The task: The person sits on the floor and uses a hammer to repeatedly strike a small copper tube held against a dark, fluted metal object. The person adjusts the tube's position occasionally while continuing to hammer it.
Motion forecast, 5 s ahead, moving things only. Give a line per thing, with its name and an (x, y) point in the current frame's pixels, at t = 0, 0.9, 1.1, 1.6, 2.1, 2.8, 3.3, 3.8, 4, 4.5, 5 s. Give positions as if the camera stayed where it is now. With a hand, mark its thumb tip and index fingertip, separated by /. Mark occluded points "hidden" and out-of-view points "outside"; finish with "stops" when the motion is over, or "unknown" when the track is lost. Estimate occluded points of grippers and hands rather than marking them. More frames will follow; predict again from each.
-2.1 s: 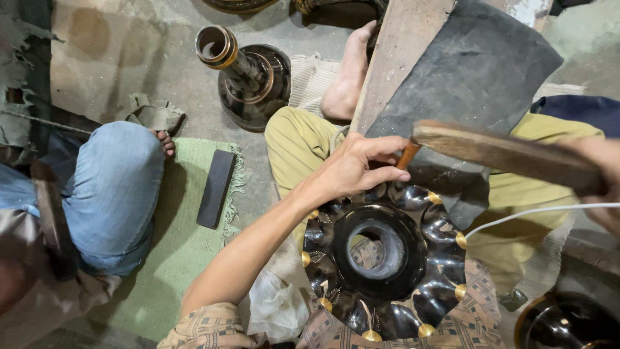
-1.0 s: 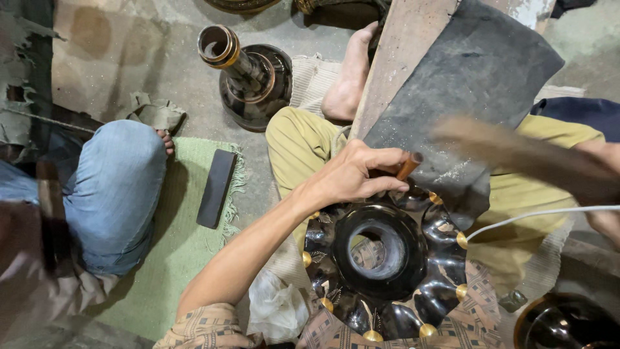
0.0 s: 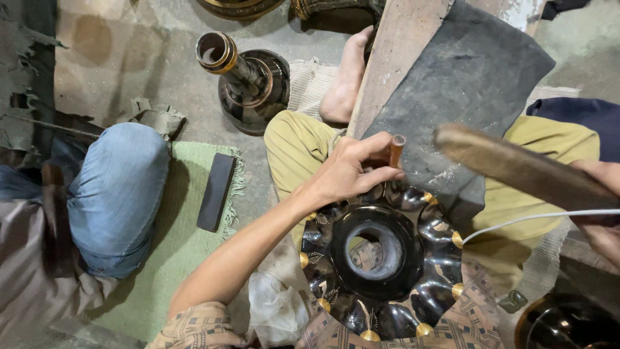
wooden mallet stick: (528, 172) (515, 134) (504, 159) (519, 136) (505, 165) (546, 131) (550, 120) (553, 130) (522, 160) (527, 160) (517, 169)
small copper-colored tube tool: (396, 153) (397, 164) (398, 165) (404, 162) (402, 168) stops
left hand: (401, 175)/(398, 155) (400, 181)/(396, 166) (401, 182)/(395, 167) (403, 181)/(399, 162) (402, 184)/(404, 164) (406, 187)/(398, 170) (407, 185)/(399, 169) (406, 185)/(398, 169) (405, 188)/(398, 171) stops
right hand: (563, 206)/(563, 178) (555, 173)/(552, 145) (557, 177)/(552, 149) (559, 176)/(552, 148) (559, 180)/(549, 153) (561, 185)/(547, 156) (567, 190)/(545, 163) (560, 187)/(566, 172) (558, 191)/(561, 175) (558, 195)/(558, 179) (560, 197)/(554, 183)

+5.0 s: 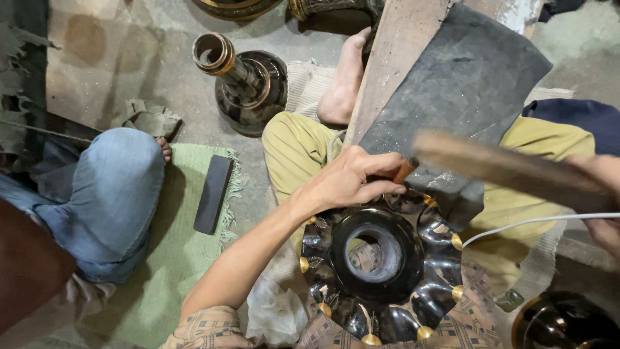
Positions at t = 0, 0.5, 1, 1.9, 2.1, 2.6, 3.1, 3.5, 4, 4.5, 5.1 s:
wooden mallet stick: (513, 170) (506, 177) (500, 183) (529, 161) (512, 172) (505, 184) (594, 156) (509, 184) (589, 169) (605, 155) (503, 191)
left hand: (402, 191)/(395, 176) (401, 193)/(395, 179) (398, 184)/(393, 171) (400, 184)/(417, 161) (402, 184)/(420, 161) (402, 185)/(421, 160) (400, 184)/(417, 156) (401, 187)/(418, 161) (399, 185)/(414, 160) stops
right hand: (555, 197)/(550, 184) (562, 204)/(558, 173) (554, 214)/(549, 180) (543, 203)/(543, 172) (546, 203)/(545, 173) (551, 208)/(546, 185) (549, 203)/(554, 175) (547, 201)/(544, 198) (551, 216)/(559, 176) (558, 203)/(554, 198) (557, 216)/(555, 184)

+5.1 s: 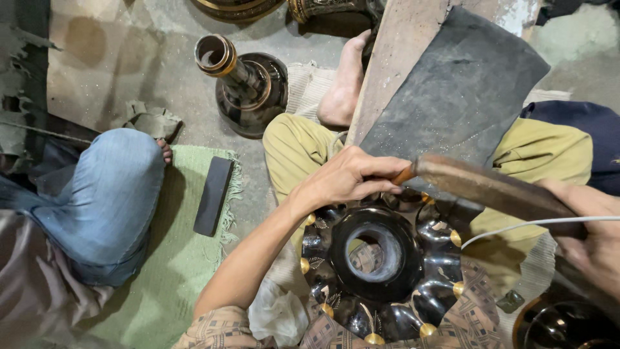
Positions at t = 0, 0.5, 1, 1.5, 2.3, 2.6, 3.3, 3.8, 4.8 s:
wooden mallet stick: (502, 192) (584, 184) (590, 146) (581, 160) (524, 184) (526, 206) (502, 206) (510, 214) (520, 128)
small copper-colored tube tool: (404, 175) (406, 174) (407, 175) (408, 177) (374, 154) (345, 170) (339, 235) (364, 161) (397, 153)
left hand: (398, 189)/(412, 164) (398, 190)/(412, 165) (398, 193)/(412, 167) (399, 194)/(412, 170) (381, 171)/(383, 146) (354, 196)/(356, 177) (345, 259)/(345, 235) (376, 182)/(368, 165) (397, 175)/(397, 156)
right hand: (555, 217)/(553, 185) (558, 219)/(547, 184) (558, 223)/(553, 182) (554, 215)/(550, 183) (538, 223)/(550, 188) (477, 250)/(485, 228) (452, 244)/(457, 225) (481, 256)/(480, 230) (529, 173)/(531, 136)

